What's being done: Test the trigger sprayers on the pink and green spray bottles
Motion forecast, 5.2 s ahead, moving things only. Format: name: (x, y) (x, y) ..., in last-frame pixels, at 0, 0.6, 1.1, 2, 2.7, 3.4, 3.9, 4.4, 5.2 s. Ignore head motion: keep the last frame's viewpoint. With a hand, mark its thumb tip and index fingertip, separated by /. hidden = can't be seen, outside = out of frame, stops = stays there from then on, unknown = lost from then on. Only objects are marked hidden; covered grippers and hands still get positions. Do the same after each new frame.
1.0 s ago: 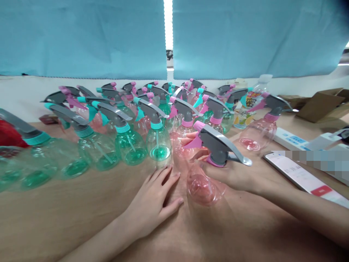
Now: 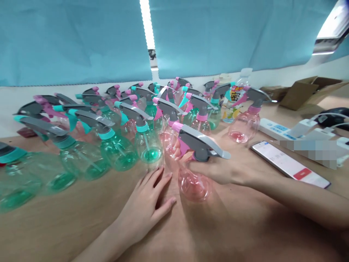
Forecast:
pink spray bottle: (197, 169) (194, 170) (190, 167) (232, 144) (224, 121) stops
pink spray bottle: (247, 119) (247, 119) (247, 119) (247, 119) (247, 119) (247, 119) (247, 116) (259, 146) (193, 183)
left hand: (172, 198)/(172, 176) (173, 199)/(173, 177) (174, 199)/(174, 177) (201, 202)/(200, 182) (231, 177)/(228, 161) (234, 170)/(233, 159) (239, 170)/(240, 161) (234, 172)/(222, 150) (204, 207)/(188, 167)
right hand: (192, 163)/(202, 166) (185, 163)/(165, 154) (173, 169)/(169, 152) (227, 152)/(239, 145) (217, 124)/(224, 116) (265, 113)/(270, 115) (247, 104)/(247, 108) (259, 136)/(252, 128) (230, 158)/(230, 148)

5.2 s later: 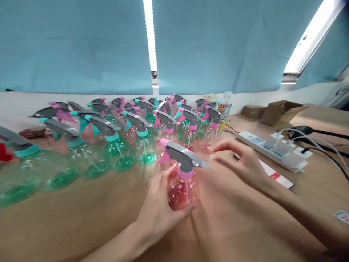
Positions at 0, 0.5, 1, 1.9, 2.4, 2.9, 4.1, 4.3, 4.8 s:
pink spray bottle: (183, 180) (183, 175) (193, 166) (196, 171) (186, 170) (188, 159) (187, 162) stops
left hand: (191, 200)/(179, 165) (190, 194)/(178, 161) (201, 185)/(186, 153) (204, 201)/(190, 158) (175, 209)/(172, 176) (172, 204)/(171, 175) (172, 203)/(172, 177) stops
right hand: (211, 157)/(212, 151) (207, 138)/(212, 128) unknown

